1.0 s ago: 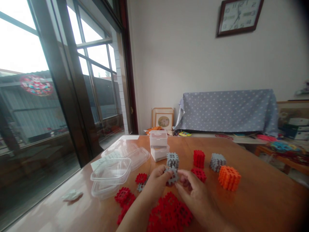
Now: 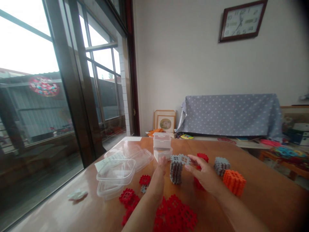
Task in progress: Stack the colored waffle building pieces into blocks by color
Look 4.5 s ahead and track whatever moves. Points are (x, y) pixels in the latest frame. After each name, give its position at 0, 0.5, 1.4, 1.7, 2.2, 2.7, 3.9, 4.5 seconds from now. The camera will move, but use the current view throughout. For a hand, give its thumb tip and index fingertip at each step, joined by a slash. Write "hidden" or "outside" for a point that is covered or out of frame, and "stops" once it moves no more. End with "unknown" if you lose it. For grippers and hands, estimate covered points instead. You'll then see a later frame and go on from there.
gray waffle piece: (184, 160) (181, 155) (177, 157) stops
gray waffle piece: hidden (155, 180) (155, 180) (155, 180) (161, 180) (165, 179) (186, 178) (185, 176)
left hand: (160, 160)/(167, 157) (163, 161)/(170, 157) (162, 161)/(169, 157) (154, 159)/(159, 159) (160, 186)/(161, 182) (166, 185)/(164, 175) (182, 181)/(178, 178) (179, 173)/(176, 176)
right hand: (187, 166)/(188, 156) (184, 160)/(184, 151) (188, 162)/(186, 157) (187, 185)/(183, 183) (184, 196)/(182, 200) (186, 191)/(185, 198) (190, 186)/(191, 171) (189, 184)/(188, 168)

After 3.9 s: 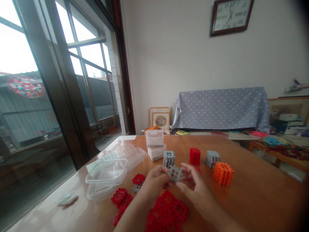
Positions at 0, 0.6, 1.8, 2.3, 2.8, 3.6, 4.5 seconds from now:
gray waffle piece: (175, 174) (175, 172) (168, 154) stops
gray waffle piece: (137, 188) (137, 188) (137, 188) hidden hidden (146, 187) (169, 179)
left hand: (173, 177)/(168, 174) (169, 170)/(167, 173) (145, 157)/(155, 153) (130, 154)/(141, 154) (132, 154)/(143, 156) (138, 155)/(144, 157) (164, 172)/(165, 174)
right hand: (180, 182)/(182, 166) (179, 180)/(179, 164) (171, 156)/(173, 145) (156, 181)/(153, 181) (144, 195)/(144, 198) (146, 191)/(148, 183) (175, 168)/(165, 173)

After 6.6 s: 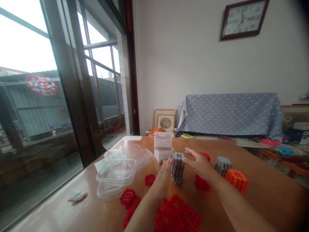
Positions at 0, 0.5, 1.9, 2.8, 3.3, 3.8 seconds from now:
pile of red waffle pieces: (177, 215) (177, 215) outside (174, 229) (194, 230) (205, 231)
red waffle piece: (150, 180) (150, 180) hidden (164, 198) (190, 218) hidden
small cluster of red waffle pieces: (130, 202) (130, 202) (122, 219) (144, 209) (166, 216) hidden
left hand: (168, 161)/(175, 159) (169, 164)/(173, 158) (156, 180)/(151, 175) (169, 203)/(162, 191) (187, 218)/(182, 210) (188, 207)/(188, 205)
right hand: (183, 157)/(184, 148) (186, 159)/(185, 153) outside/(173, 207) outside/(173, 214) outside/(197, 216) (212, 219)/(204, 205)

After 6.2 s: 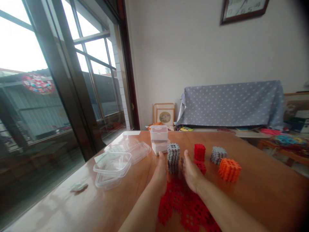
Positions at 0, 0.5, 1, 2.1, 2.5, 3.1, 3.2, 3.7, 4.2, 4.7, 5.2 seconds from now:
red waffle piece: hidden hidden hidden hidden hidden (189, 175) (188, 173) (188, 169) (188, 168) (188, 168) (202, 161)
left hand: (162, 153)/(169, 152) (164, 153)/(170, 150) (164, 151)/(168, 147) (175, 162)/(175, 169) outside/(206, 199) (187, 170)/(191, 171) (184, 167)/(188, 169) (183, 167)/(185, 167) (183, 167)/(187, 168) (185, 168)/(188, 169) (182, 166)/(184, 168)
right hand: (186, 151)/(174, 153) (185, 149)/(172, 148) (185, 149)/(175, 147) (206, 160)/(201, 161) (211, 163)/(209, 168) (203, 167)/(201, 171) (201, 171)/(197, 170) (195, 177)/(193, 164) (194, 177)/(196, 174) (195, 176)/(194, 175) (209, 166)/(207, 165)

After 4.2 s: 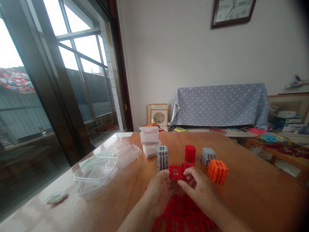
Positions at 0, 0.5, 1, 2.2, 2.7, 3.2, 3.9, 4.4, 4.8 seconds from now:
red waffle piece: (176, 172) (176, 172) (190, 164) (188, 166) (188, 166) (188, 166) hidden hidden hidden
red waffle piece: hidden hidden hidden hidden hidden (173, 177) (182, 173) (189, 164) (189, 165)
left hand: (171, 172)/(175, 172) (172, 173)/(176, 173) (170, 171)/(172, 172) (170, 194)/(171, 189) (171, 193)/(171, 191) (169, 170)/(174, 173) stops
right hand: (182, 181)/(184, 178) (183, 181)/(182, 180) (197, 169)/(196, 168) (185, 189)/(188, 193) (183, 195)/(185, 195) (187, 182)/(181, 171) (187, 180)/(185, 167) (193, 171)/(193, 161) (193, 171)/(192, 159)

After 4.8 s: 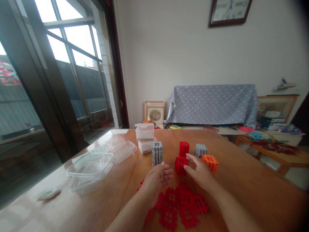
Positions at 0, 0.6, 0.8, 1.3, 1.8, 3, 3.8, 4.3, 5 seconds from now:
red waffle piece: hidden hidden hidden hidden hidden hidden (175, 167) (172, 164) (179, 160)
left hand: (164, 163)/(169, 168) (167, 164)/(178, 163) (168, 164)/(179, 163) (166, 162)/(177, 160) (167, 163)/(178, 162) (178, 176)/(179, 174) (169, 167)/(168, 170) (168, 168)/(167, 170) (169, 167)/(170, 168)
right hand: (186, 165)/(186, 154) (192, 167)/(190, 154) (191, 167)/(189, 154) (191, 167)/(188, 160) (190, 167)/(189, 166) unknown

